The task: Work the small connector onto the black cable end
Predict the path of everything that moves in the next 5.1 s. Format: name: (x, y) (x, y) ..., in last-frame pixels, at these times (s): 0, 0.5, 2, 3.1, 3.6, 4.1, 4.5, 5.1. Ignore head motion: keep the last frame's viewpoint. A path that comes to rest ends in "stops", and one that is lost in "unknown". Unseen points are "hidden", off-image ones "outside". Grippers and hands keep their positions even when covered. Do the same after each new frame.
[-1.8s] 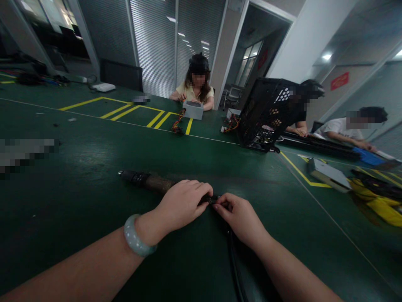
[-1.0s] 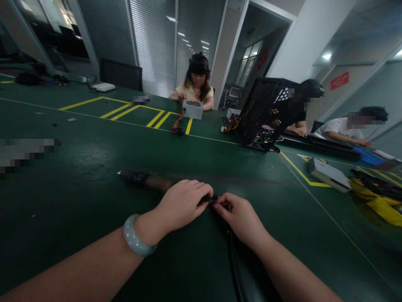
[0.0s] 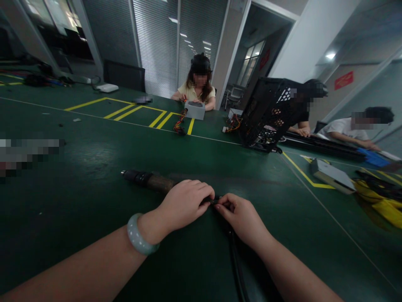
black cable: (234, 252) (234, 252) (233, 238) (232, 245) (238, 268) (242, 279) (241, 279) (240, 274)

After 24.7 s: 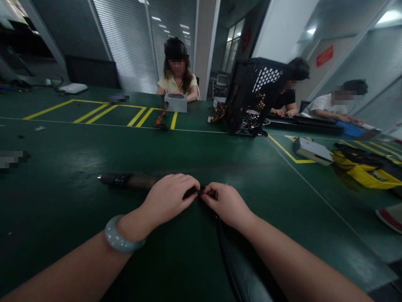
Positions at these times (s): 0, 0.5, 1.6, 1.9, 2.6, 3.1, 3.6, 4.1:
black cable: (224, 247) (220, 240) (219, 227) (218, 221) (217, 218) (218, 220) (220, 224) (219, 226)

